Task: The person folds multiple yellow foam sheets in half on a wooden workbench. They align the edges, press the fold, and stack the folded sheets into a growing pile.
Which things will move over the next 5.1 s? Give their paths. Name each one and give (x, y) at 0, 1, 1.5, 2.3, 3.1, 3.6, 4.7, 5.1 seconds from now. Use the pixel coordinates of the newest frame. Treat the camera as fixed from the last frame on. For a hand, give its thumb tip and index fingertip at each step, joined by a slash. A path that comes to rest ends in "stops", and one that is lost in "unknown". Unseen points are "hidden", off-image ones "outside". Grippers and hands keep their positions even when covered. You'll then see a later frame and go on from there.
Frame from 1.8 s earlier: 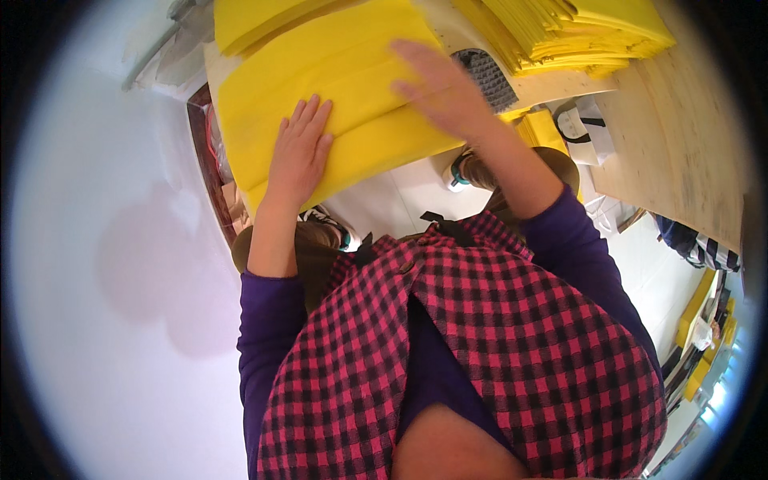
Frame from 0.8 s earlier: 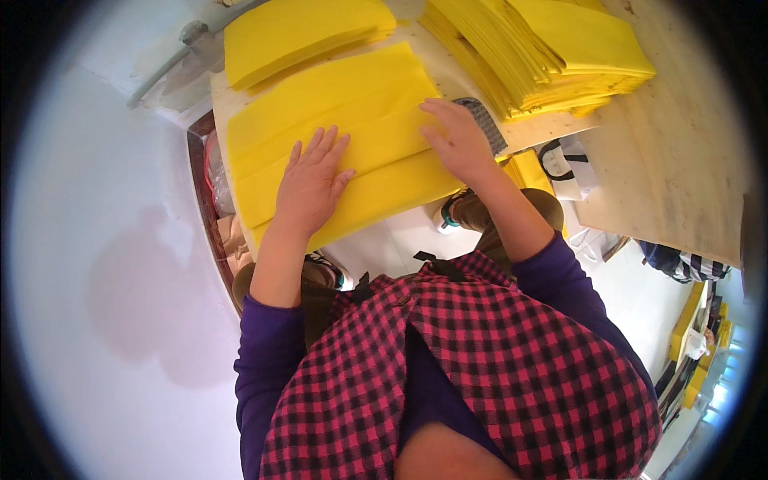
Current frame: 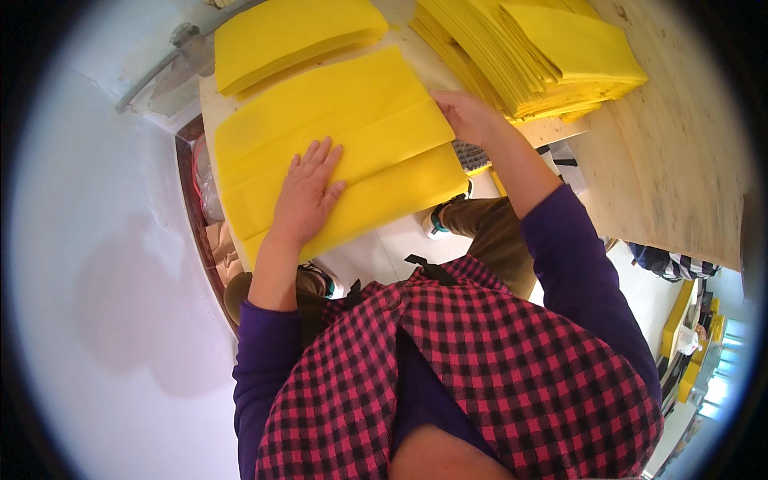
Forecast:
yellow foam sheet: (332, 127) (333, 113) (332, 114) (338, 108) (342, 119) (338, 128) stops
left hand: (340, 183)/(338, 148) (354, 147)/(354, 119) (355, 148)/(353, 119) (361, 135)/(366, 111) (261, 151)/(259, 130) (235, 130)/(199, 114) (222, 142)/(221, 139) (220, 146)/(218, 141)
right hand: (429, 90)/(415, 97) (396, 55)/(386, 49) (389, 51)/(385, 48) (397, 54)/(392, 47) (407, 59)/(403, 52) (415, 68)/(410, 58) (407, 76)/(407, 52) (406, 83)/(406, 54)

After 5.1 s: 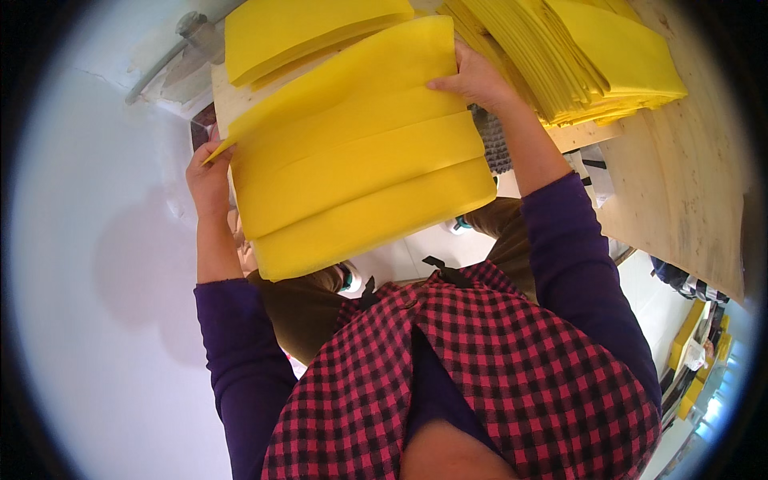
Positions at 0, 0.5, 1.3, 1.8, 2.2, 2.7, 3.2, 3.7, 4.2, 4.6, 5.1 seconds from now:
yellow foam sheet: (352, 125) (353, 137) (357, 146) (362, 142) (370, 145) (344, 151) (347, 150) (362, 143) (367, 137) stops
left hand: (230, 148)/(228, 144) (229, 162)/(230, 156) (273, 140)/(271, 116) (321, 148)/(312, 119) (264, 145)/(258, 123) (212, 178)/(227, 159) (225, 172)/(235, 160) (258, 153)/(247, 132) (284, 160)/(270, 137) (297, 167)/(276, 143) (301, 173)/(279, 147)
right hand: (428, 81)/(427, 47) (437, 85)/(434, 78) (440, 86)/(438, 84) (477, 74)/(466, 57) (502, 78)/(475, 71) (469, 93)/(461, 85) (464, 101)/(458, 94) (481, 101)/(468, 93) (483, 112)/(467, 105) (473, 117)/(466, 107) (339, 144)/(356, 93)

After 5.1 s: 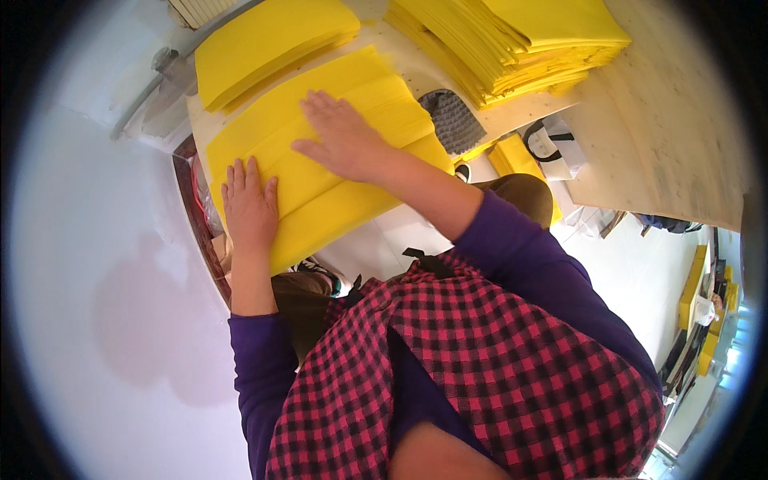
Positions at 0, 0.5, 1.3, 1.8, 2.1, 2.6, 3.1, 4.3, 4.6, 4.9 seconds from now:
yellow foam sheet: (326, 139) (323, 142) (315, 154) (314, 150) (316, 150) (313, 147) (297, 143) (374, 65) (319, 152) (319, 167)
left hand: (272, 180)/(251, 159) (273, 179)/(253, 159) (271, 172)/(239, 162) (232, 187)/(219, 173) (230, 188)/(215, 171) (220, 194)/(215, 188) (153, 239)/(149, 225) (96, 164)/(96, 144) (179, 185)/(179, 172) (216, 185)/(217, 176)
right hand: (299, 144)/(311, 100) (348, 122)/(369, 82) (350, 122)/(369, 81) (370, 96)/(373, 80) (376, 97)/(376, 83) (388, 89)/(381, 79) (411, 60)/(384, 43) outside (409, 42)/(389, 34) (375, 86)/(369, 74)

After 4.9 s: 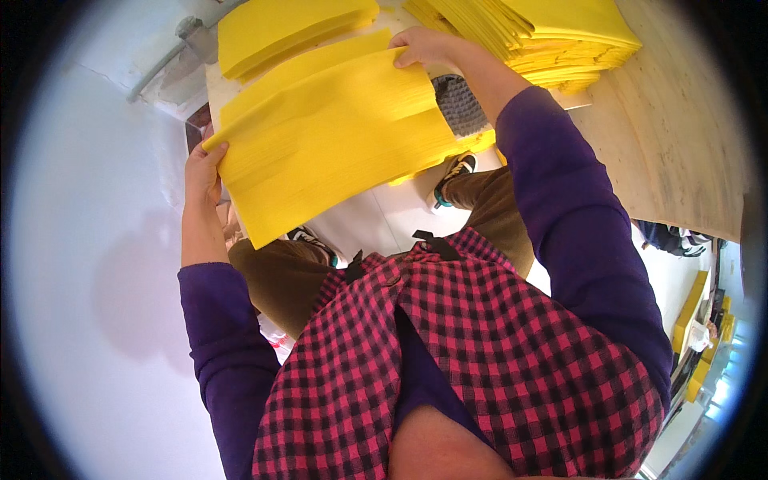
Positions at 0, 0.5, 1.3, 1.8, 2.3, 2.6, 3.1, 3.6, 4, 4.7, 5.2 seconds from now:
yellow foam sheet: (329, 136) (331, 138) (324, 135) (319, 139) (317, 142) (320, 143) (321, 143) (318, 134) (324, 145) (321, 150) (317, 153)
left hand: (225, 143)/(227, 135) (228, 143)/(228, 132) (226, 144)/(216, 132) (231, 222)/(225, 194) (260, 215)/(251, 193) (256, 218)/(256, 201) (252, 217)/(251, 200) (249, 215)/(250, 196) (249, 219)/(251, 204) (260, 224)/(258, 208) (265, 225)/(260, 209)
right hand: (392, 65)/(387, 54) (395, 181)/(374, 138) (363, 185)/(342, 161) (358, 171)/(343, 156) (358, 163)/(343, 150) (363, 179)/(343, 158) (349, 189)/(326, 167) (403, 132)/(395, 121) (383, 149)/(381, 132) (370, 173)/(362, 138) (356, 174)/(350, 140)

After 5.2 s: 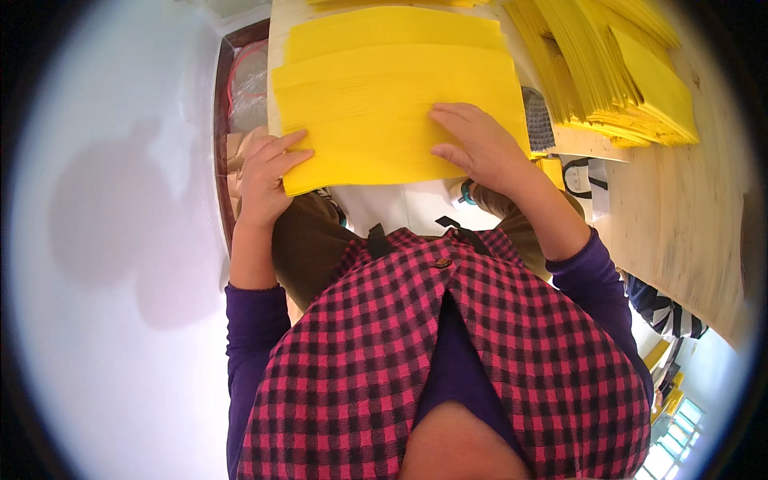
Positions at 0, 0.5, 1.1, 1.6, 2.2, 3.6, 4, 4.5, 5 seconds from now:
yellow foam sheet: (398, 113) (398, 113) (397, 109) (392, 86) (404, 89) (420, 80) (418, 88) (420, 82) (412, 77)
left hand: (308, 170)/(310, 150) (313, 167)/(314, 150) (315, 169)/(314, 151) (313, 168)/(315, 151) (302, 157)/(307, 143) (284, 149)/(286, 142) (287, 138)/(286, 127) (298, 129)/(279, 105) (297, 135)/(269, 113)
right hand: (435, 151)/(436, 114) (346, 187)/(336, 145) (374, 147)/(380, 99) (414, 44)/(415, 11) (461, 178)/(457, 131) (526, 132)/(523, 120) (523, 112)/(518, 104) (509, 105)/(516, 95) (515, 106)/(521, 94)

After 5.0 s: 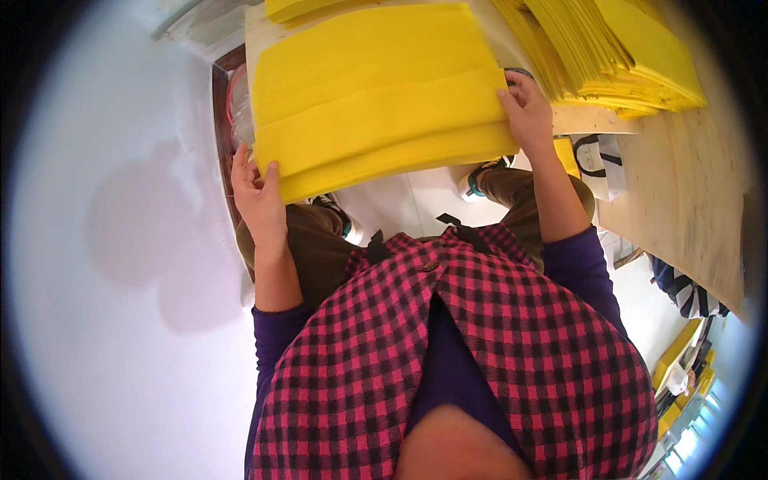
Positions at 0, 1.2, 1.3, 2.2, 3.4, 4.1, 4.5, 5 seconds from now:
left hand: (274, 161)/(246, 144) (380, 172)/(385, 126) (384, 170)/(388, 123) (325, 155)/(311, 119) (391, 150)/(395, 116) (392, 157)/(395, 119) (419, 118)/(430, 89) (388, 97)/(401, 77)
right hand: (499, 90)/(504, 76) (504, 91)/(513, 71) (488, 102)/(497, 69) (424, 147)/(439, 95) (524, 108)/(499, 107) (455, 26)/(453, 25) (459, 21)/(453, 17) (466, 25)/(464, 13)

